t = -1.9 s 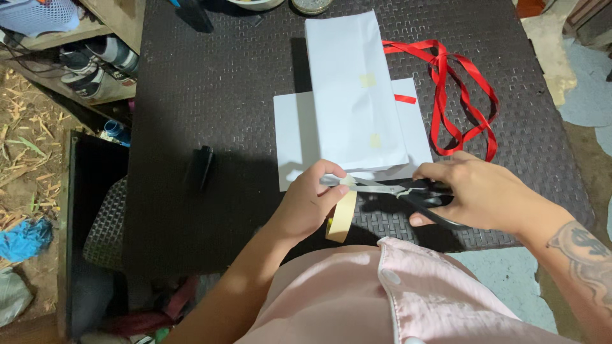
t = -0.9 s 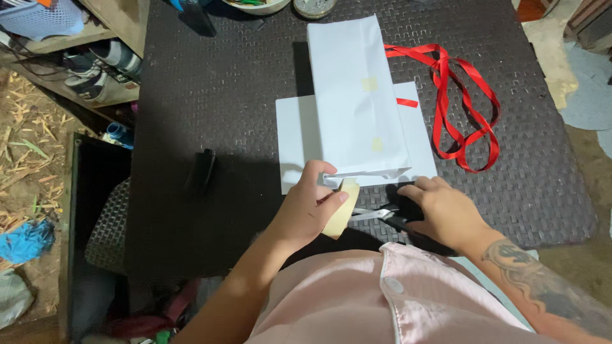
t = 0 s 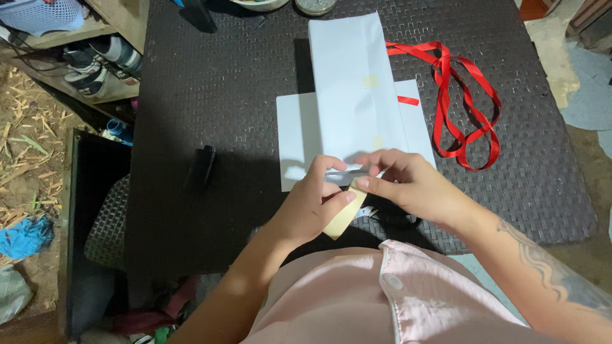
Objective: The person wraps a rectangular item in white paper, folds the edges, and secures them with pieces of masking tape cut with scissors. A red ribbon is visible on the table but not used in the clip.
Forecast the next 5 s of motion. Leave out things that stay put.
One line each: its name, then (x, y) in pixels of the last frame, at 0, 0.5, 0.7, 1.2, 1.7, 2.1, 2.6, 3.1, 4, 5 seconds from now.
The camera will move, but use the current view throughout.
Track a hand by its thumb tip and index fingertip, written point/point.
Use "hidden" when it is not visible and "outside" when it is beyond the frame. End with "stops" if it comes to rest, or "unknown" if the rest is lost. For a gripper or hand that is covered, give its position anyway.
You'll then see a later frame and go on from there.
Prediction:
box wrapped in white paper: (356, 96) (356, 96) (356, 96) (356, 96) (360, 89) (363, 96) (363, 97) (360, 93) stops
roll of masking tape: (344, 212) (347, 208) (337, 212) (319, 210) (301, 209) stops
small piece of masking tape: (360, 183) (365, 178) (389, 155) (438, 123) (421, 111) (437, 90) (434, 69) (400, 100) (388, 108) (385, 112)
left hand: (351, 196)/(339, 169) (354, 195)/(344, 169) (347, 198)/(337, 171) (327, 187)/(315, 173) (345, 167)/(323, 122) (355, 161)/(331, 120) (343, 174)/(344, 102) (330, 161)/(343, 101) (333, 160)/(360, 100) (336, 162)/(365, 107)
right hand: (362, 185)/(359, 173) (365, 180)/(369, 181) (388, 157)/(389, 158) (415, 168)/(442, 123) (389, 164)/(423, 113) (388, 151)/(443, 88) (391, 137)/(446, 64) (389, 142)/(407, 96) (385, 144)/(398, 115) (392, 115)/(435, 102)

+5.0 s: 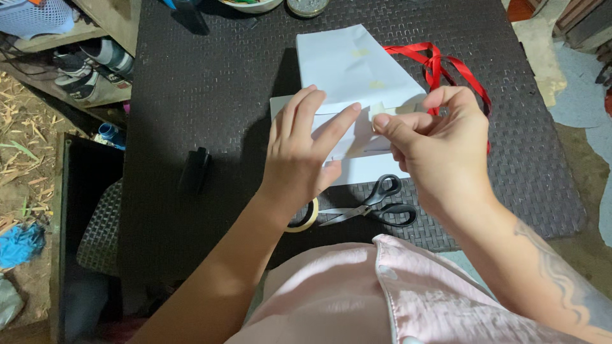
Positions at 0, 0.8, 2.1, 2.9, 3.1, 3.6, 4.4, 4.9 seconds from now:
box wrapped in white paper: (354, 92) (350, 89) (351, 91) (347, 85) (339, 86) (349, 86) (343, 106) (343, 106)
small piece of masking tape: (377, 113) (366, 105) (355, 89) (349, 98) (348, 100) (363, 84) (307, 138) (318, 159)
left hand: (330, 163)/(357, 108) (333, 161)/(357, 110) (328, 151)/(335, 96) (330, 161)/(334, 104) (329, 157)/(326, 103) (340, 160)/(311, 77) (345, 192)/(303, 143) (361, 181)/(299, 119)
right hand: (384, 116)/(425, 103) (369, 107)/(405, 103) (403, 108)/(447, 76) (355, 90)/(398, 68) (385, 87)/(389, 70) (365, 132)/(408, 61) (358, 145)/(390, 81) (396, 117)/(381, 81)

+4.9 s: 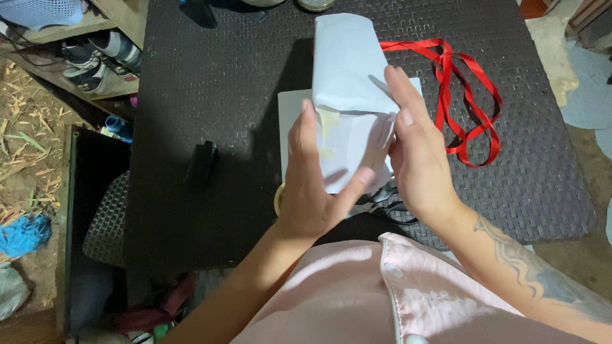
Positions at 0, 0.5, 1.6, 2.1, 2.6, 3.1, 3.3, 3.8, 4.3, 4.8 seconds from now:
box wrapped in white paper: (352, 101) (352, 102) (353, 96) (353, 95) (352, 94) (346, 89) (342, 92) (355, 85) stops
small piece of masking tape: (326, 154) (327, 156) (330, 152) (330, 149) (332, 153) (329, 158) (333, 164) hidden hidden hidden
left hand: (369, 177)/(308, 113) (309, 112)/(320, 91) (313, 119)/(319, 115) (334, 110)/(315, 111) (329, 122)/(318, 90) (322, 132)/(296, 98) (314, 141)/(304, 116) (329, 150)/(323, 127) (338, 152)/(322, 143) (337, 147)/(317, 134)
right hand: (406, 112)/(391, 76) (406, 118)/(391, 79) (398, 124)/(385, 115) (379, 116)/(384, 114) (380, 122)/(387, 88) (375, 129)/(377, 98) (368, 128)/(368, 96) (380, 145)/(385, 122) (379, 152)/(399, 139) (387, 146)/(391, 147)

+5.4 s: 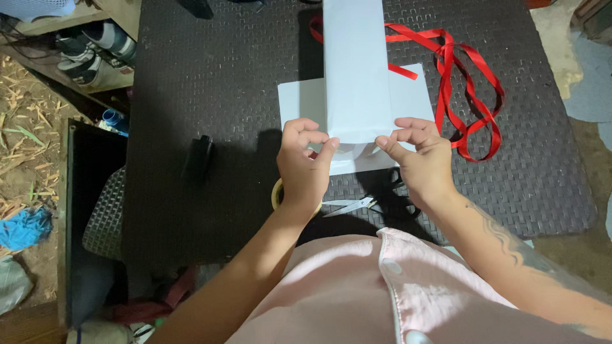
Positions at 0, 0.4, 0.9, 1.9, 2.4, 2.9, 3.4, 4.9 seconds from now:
roll of masking tape: (295, 196) (295, 196) (295, 196) (296, 193) (329, 171) (346, 164) (343, 163) (349, 190)
left hand: (336, 142)/(316, 126) (336, 140)/(322, 133) (334, 137)/(327, 128) (316, 229)/(305, 208) (346, 189)/(333, 191) (359, 186)/(352, 181) (361, 182)/(351, 183) (342, 170)/(339, 156)
right hand: (380, 141)/(384, 142) (381, 142)/(383, 140) (379, 138)/(388, 117) (385, 180)/(387, 178) (356, 182)/(344, 164) (362, 175)/(355, 162) (362, 170)/(364, 169) (410, 212)/(392, 185)

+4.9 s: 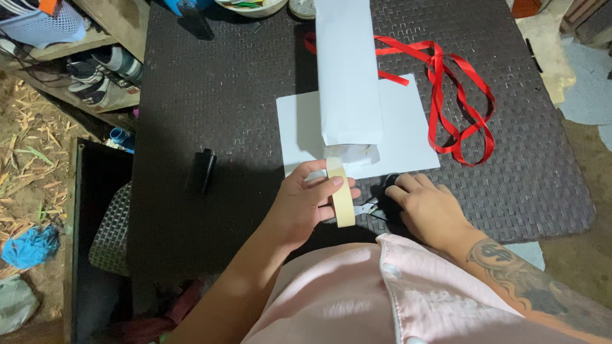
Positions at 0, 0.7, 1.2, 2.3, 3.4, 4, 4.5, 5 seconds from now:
black-handled scissors: (375, 206) (403, 212) (441, 171) (398, 175) (399, 189) (387, 199) (379, 200) (379, 200)
roll of masking tape: (341, 198) (338, 200) (339, 198) (345, 203) (326, 204) (329, 195) (333, 192) (330, 198)
small piece of masking tape: (334, 163) (336, 164) (337, 161) (348, 164) (359, 176) (359, 176) (356, 173) (356, 171)
left hand: (337, 179)/(333, 166) (321, 164)/(337, 165) (336, 173)/(338, 159) (345, 180)/(350, 167) (332, 192)/(320, 159) (338, 177)/(335, 175) (342, 206)/(334, 192) (335, 211)/(328, 200)
right hand: (407, 218)/(388, 192) (419, 238)/(407, 197) (451, 200)/(443, 172) (406, 196)/(401, 172) (409, 208)/(414, 184) (405, 208)/(401, 190) (367, 183)/(364, 171) (358, 181)/(358, 170)

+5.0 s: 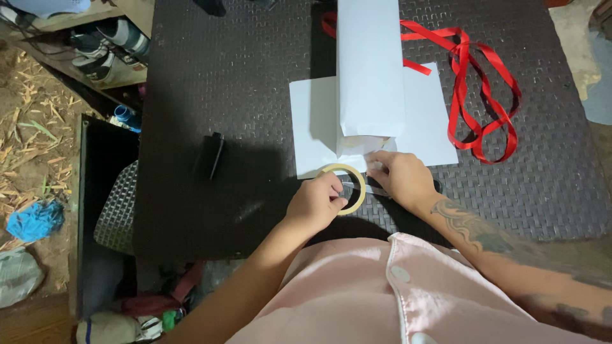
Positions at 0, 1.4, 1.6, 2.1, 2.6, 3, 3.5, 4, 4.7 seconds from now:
box wrapped in white paper: (369, 73) (369, 73) (376, 70) (376, 70) (369, 69) (351, 63) (353, 69) (354, 74) (364, 69)
small piece of masking tape: (370, 162) (446, 128) (433, 112) (436, 74) (440, 49) (410, 48) (411, 33) (411, 40) (425, 29)
left hand: (345, 202)/(337, 191) (324, 144)/(320, 138) (341, 124)/(335, 100) (348, 108)/(334, 78) (359, 115)/(345, 90) (355, 110)/(316, 71) (361, 116)/(327, 56) (333, 79)/(331, 54) (362, 91)/(345, 48)
right hand: (370, 173)/(370, 161) (424, 149)/(443, 133) (419, 131)/(436, 113) (419, 108)/(431, 84) (403, 91)/(437, 57) (378, 104)/(408, 57) (367, 113)/(414, 43) (362, 102)/(415, 48) (370, 104)/(424, 45)

